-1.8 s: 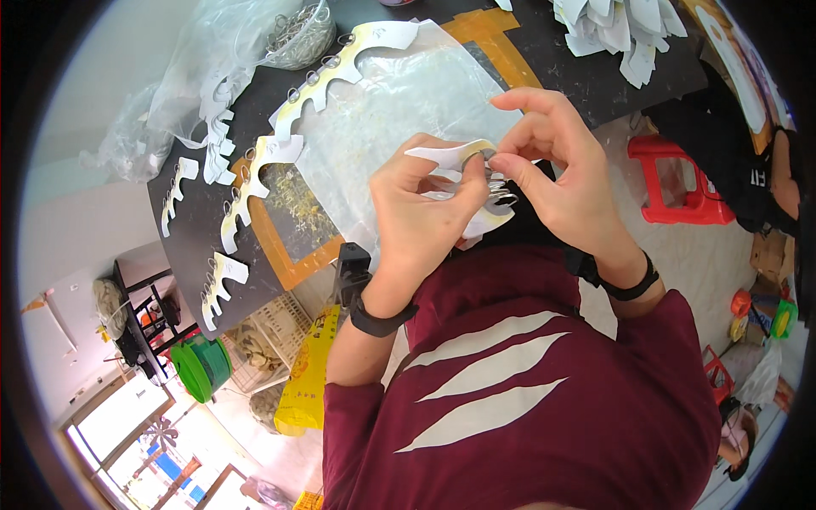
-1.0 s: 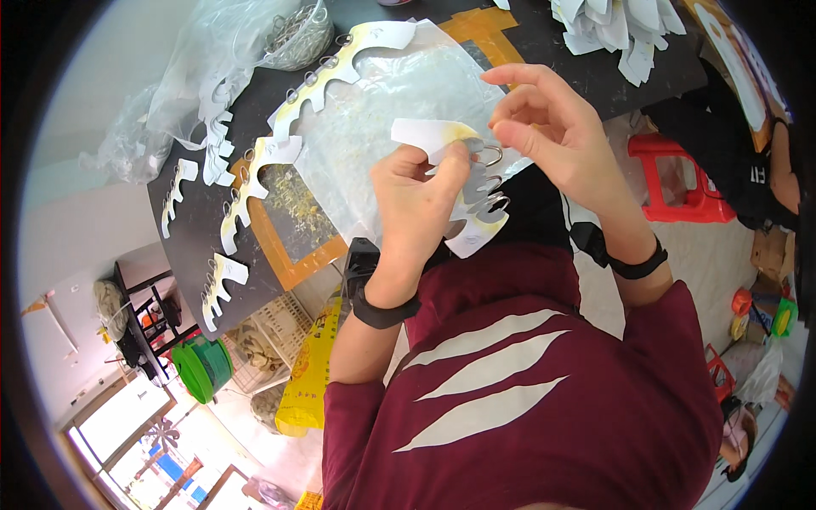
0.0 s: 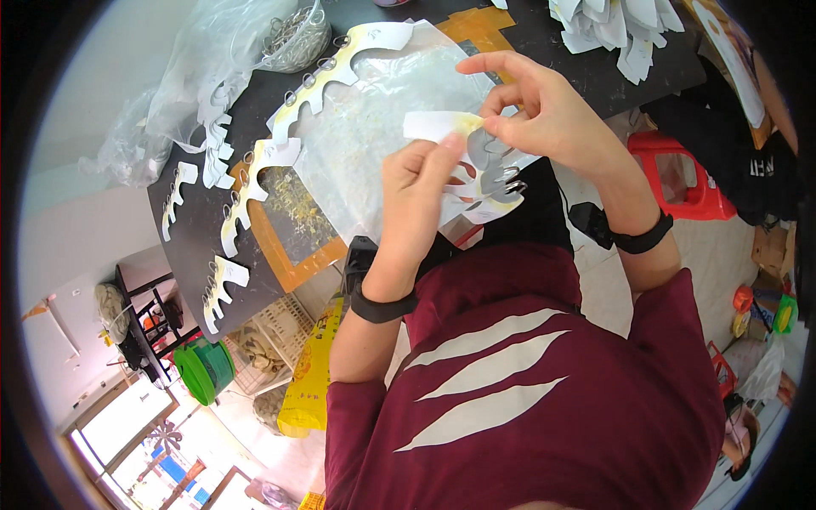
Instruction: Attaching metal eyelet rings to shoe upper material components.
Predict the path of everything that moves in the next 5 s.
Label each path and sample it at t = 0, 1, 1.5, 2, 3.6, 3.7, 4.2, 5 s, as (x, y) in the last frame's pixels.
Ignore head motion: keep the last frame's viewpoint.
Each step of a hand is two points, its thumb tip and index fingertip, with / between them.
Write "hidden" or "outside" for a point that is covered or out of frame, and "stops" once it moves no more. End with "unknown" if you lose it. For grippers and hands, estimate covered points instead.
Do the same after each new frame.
white scalloped shoe upper piece with metal rings: (485, 172) (483, 177) (487, 179) (483, 174) (475, 171) (475, 171) (476, 166) (447, 157)
left hand: (465, 141)/(469, 151) (451, 142)/(470, 156) (476, 152)/(480, 159) (474, 164)/(476, 153) (474, 150)/(470, 152) (475, 150)/(470, 151) (466, 154)/(473, 162) (419, 128)/(434, 130)
right hand: (491, 126)/(464, 76) (490, 151)/(461, 92) (492, 149)/(458, 100) (483, 135)/(455, 81) (481, 120)/(459, 83) (480, 121)/(459, 82) (482, 106)/(465, 71) (491, 132)/(465, 100)

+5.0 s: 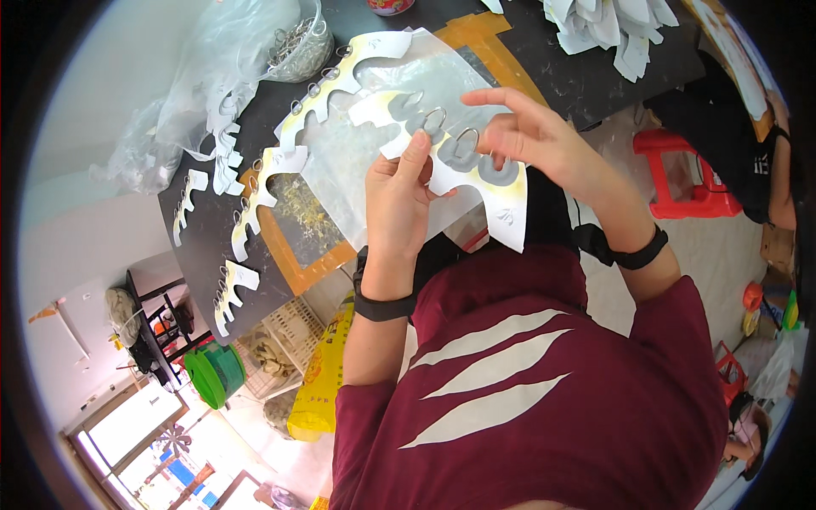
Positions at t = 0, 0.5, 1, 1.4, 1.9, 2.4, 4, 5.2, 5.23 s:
white scalloped shoe upper piece with metal rings: (449, 159) (451, 153) (433, 140) (433, 139) outside (631, 0) hidden hidden hidden
white scalloped shoe upper piece with metal rings: (185, 200) (185, 200) (185, 200) (185, 200) (185, 200) (185, 200) (205, 185) (328, 159) (332, 159)
left hand: (421, 132)/(436, 133) (445, 153)/(445, 142) (440, 154)/(433, 142) (442, 150)/(431, 137) (470, 178)/(469, 153) (414, 227)/(418, 208) (187, 216)/(187, 223) (232, 205)/(255, 133) (244, 208)/(263, 140)
right hand: (489, 134)/(464, 103) (485, 163)/(458, 106) (483, 132)/(464, 130) (485, 124)/(466, 120) unknown

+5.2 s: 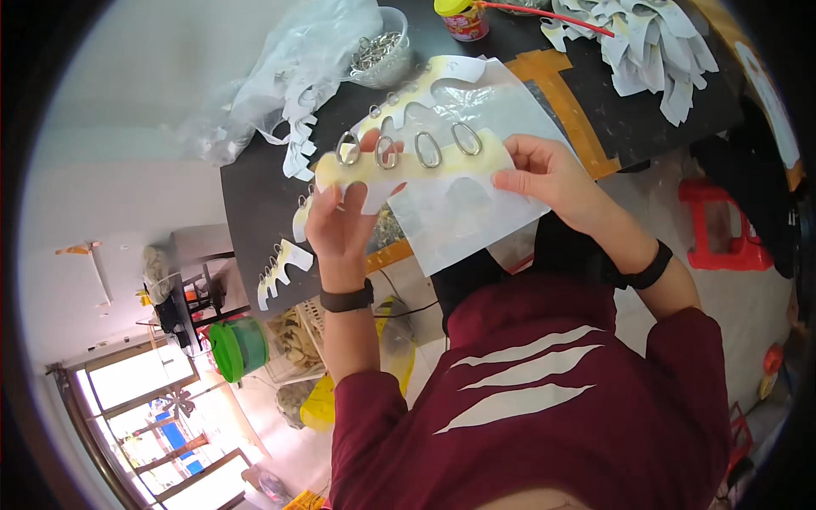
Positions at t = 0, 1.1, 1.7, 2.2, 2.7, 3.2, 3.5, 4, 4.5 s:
white scalloped shoe upper piece with metal rings: (408, 163) (484, 198) (482, 206) (485, 197) (495, 198) (485, 179) stops
left hand: (326, 188)/(350, 134) (489, 174)/(475, 182) (479, 161)/(486, 159) (488, 164)/(486, 159) (489, 168)/(481, 133) (479, 170)/(458, 133) (483, 173)/(469, 141) (477, 154)/(461, 139) (473, 146)/(466, 154)
right hand: (495, 180)/(485, 171) (522, 177)/(496, 143) (516, 168)/(496, 127) (507, 157)/(495, 113) (512, 156)/(496, 104) (504, 143)/(489, 101) (496, 160)/(475, 118) (491, 155)/(485, 101) (508, 161)/(496, 113)

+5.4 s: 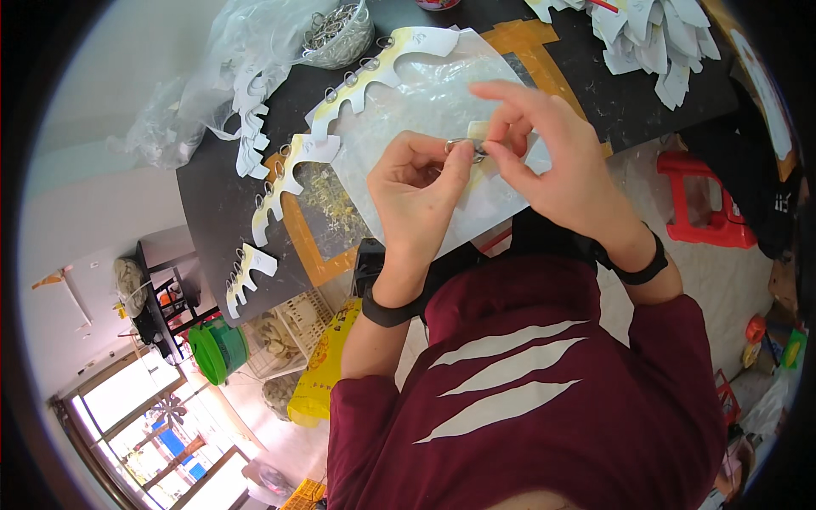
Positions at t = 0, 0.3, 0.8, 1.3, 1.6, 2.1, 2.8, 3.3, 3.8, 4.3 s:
white scalloped shoe upper piece with metal rings: (472, 178) (475, 178) (475, 178) (456, 168) (458, 163) (461, 158) (476, 179) (474, 188) stops
left hand: (466, 147)/(454, 151) (470, 151)/(458, 155) (475, 151)/(452, 130) (471, 153)/(452, 94) (484, 156)/(469, 96) (487, 143)/(473, 97) (470, 142)/(474, 117) (471, 144)/(466, 151) (466, 140)/(467, 144) (466, 140)/(468, 136)
right hand: (499, 147)/(477, 89) (497, 154)/(473, 95) (502, 147)/(495, 73) (504, 134)/(503, 55) (505, 126)/(500, 48) (506, 131)/(504, 47) (510, 133)/(491, 67) (504, 123)/(489, 56) (499, 154)/(485, 124) (507, 153)/(517, 152)

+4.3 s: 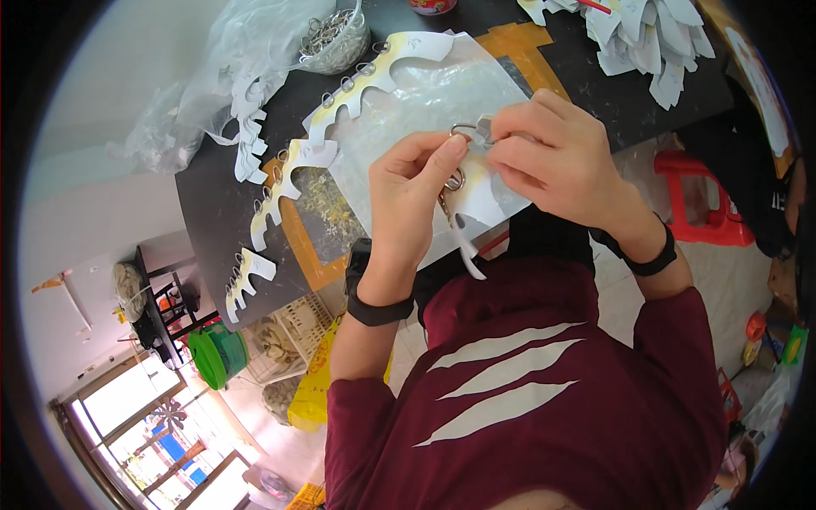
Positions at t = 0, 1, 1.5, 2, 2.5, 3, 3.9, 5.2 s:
white scalloped shoe upper piece with metal rings: (469, 194) (470, 202) (465, 199) (466, 188) (472, 180) (483, 198) (469, 159) (461, 145)
left hand: (461, 143)/(463, 140) (473, 149)/(484, 154) (471, 152)/(475, 130) (473, 160)/(470, 125) (483, 163)/(451, 111) (485, 175)/(478, 179) (424, 183)/(431, 163) (440, 157)/(432, 156)
right hand: (502, 156)/(511, 154) (508, 178)/(463, 127) (505, 178)/(459, 137) (496, 203)/(451, 191) (495, 150)/(472, 75) (494, 146)/(469, 88) (480, 121)/(428, 67) (458, 134)/(457, 116)

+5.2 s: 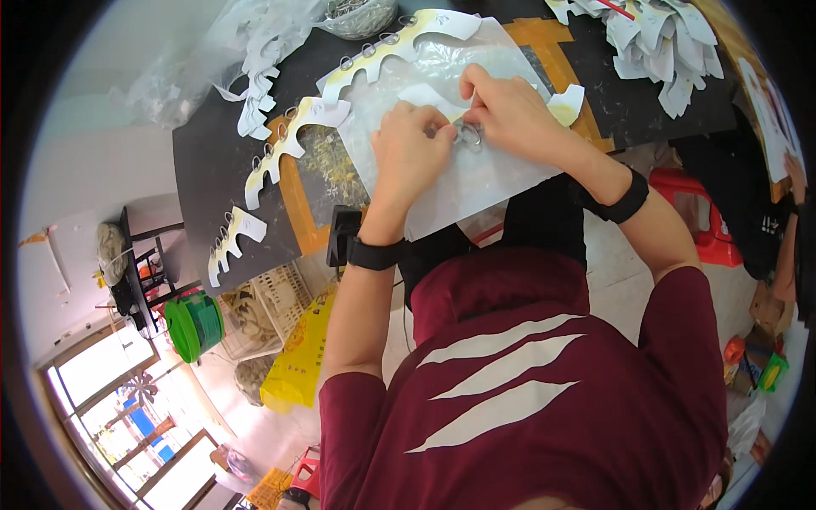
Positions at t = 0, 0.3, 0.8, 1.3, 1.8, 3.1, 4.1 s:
white scalloped shoe upper piece with metal rings: (474, 122) (472, 119) (467, 111) (462, 104) (485, 126) (486, 166) (493, 157)
left hand: (451, 132)/(444, 131) (443, 127)/(438, 128) (445, 121)/(422, 121) (443, 121)/(411, 118) (464, 137)/(437, 100) (482, 163)/(493, 175) (476, 169)/(476, 177)
right hand: (473, 112)/(475, 94) (470, 108)/(464, 90) (470, 105)/(460, 85) (461, 100)/(462, 94) (481, 122)/(473, 100) (504, 177)/(470, 126) (482, 154)/(482, 154)

